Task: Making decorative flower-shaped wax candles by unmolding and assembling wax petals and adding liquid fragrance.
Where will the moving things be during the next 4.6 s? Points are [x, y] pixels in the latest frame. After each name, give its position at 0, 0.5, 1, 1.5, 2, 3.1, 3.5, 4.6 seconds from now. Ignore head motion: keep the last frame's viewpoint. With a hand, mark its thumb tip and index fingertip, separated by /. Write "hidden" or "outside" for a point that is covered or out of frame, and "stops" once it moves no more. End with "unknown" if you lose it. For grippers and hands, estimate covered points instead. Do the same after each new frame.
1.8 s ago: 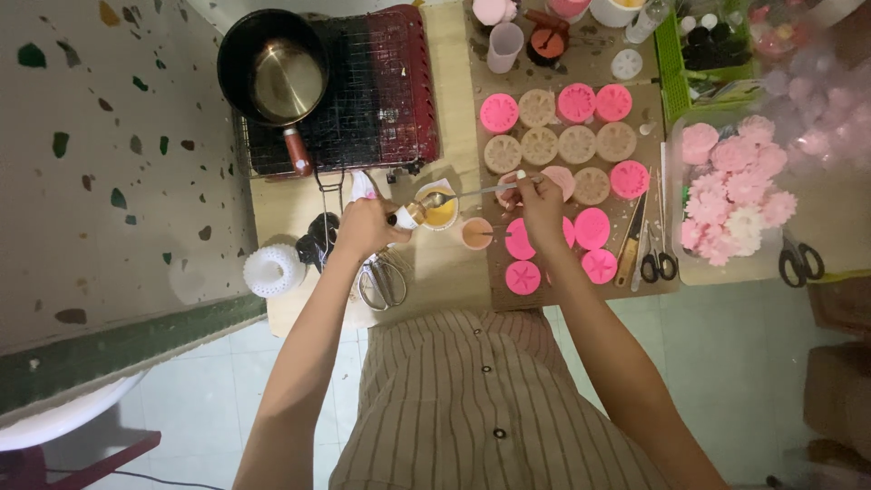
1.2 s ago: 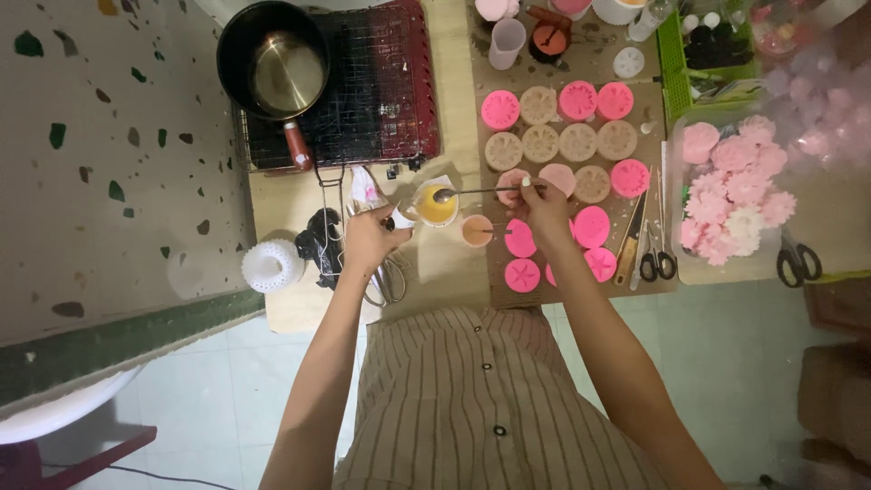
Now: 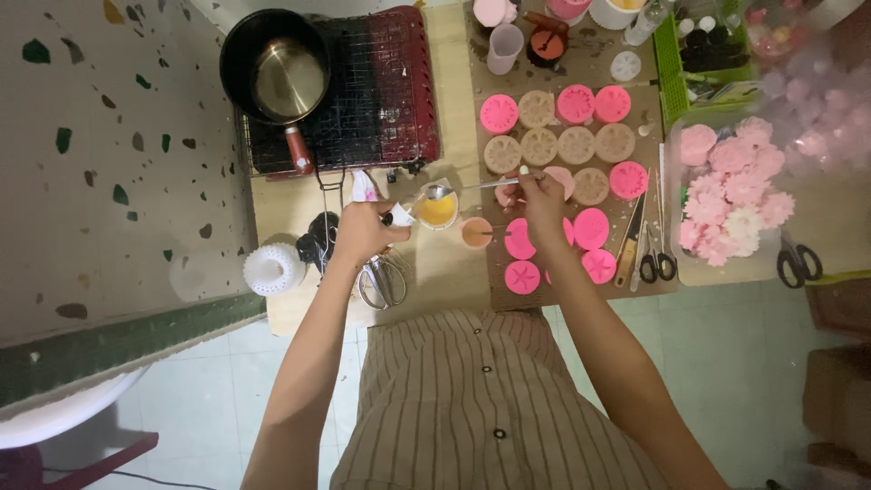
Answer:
small glass fragrance bottle with white label: [401, 215] [405, 214] [407, 216] [407, 217] [408, 218] [401, 221] [400, 234] [436, 205]
long metal spoon: [472, 188] [473, 190] [474, 192] [474, 193] [476, 193] [441, 200] [440, 202] hidden
left hand: [407, 230]/[395, 211] [402, 232]/[393, 217] [407, 235]/[395, 217] [405, 235]/[396, 217] [407, 235]/[400, 214] [405, 236]/[396, 212] [403, 247]/[397, 222] [474, 220]/[467, 193]
right hand: [524, 168]/[511, 177] [522, 168]/[508, 178] [520, 171]/[507, 179] [521, 171]/[507, 181] [525, 171]/[513, 179] [459, 210]/[450, 199] [444, 203]/[437, 196] [705, 223]/[697, 233]

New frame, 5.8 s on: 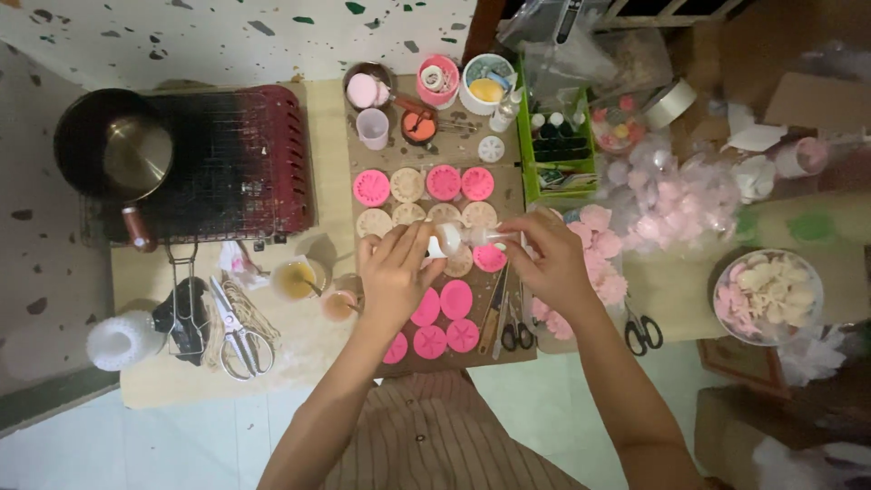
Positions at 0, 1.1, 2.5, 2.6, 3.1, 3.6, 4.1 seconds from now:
small glass fragrance bottle with white label: [444, 241] [466, 213] [450, 110] stops
clear bottle cap: [495, 237] [496, 181] hidden hidden hidden hidden hidden
left hand: [441, 260]/[428, 223] [467, 212]/[452, 181] [215, 328]/[209, 325] [248, 336]/[240, 330] [302, 309]/[264, 269] [301, 308]/[276, 272] [300, 306]/[279, 272]
right hand: [508, 246]/[506, 228] [487, 191]/[489, 179] [393, 286]/[391, 275] [369, 306]/[365, 288] [296, 280]/[294, 270] [288, 293]/[286, 286] [296, 292]/[291, 283]

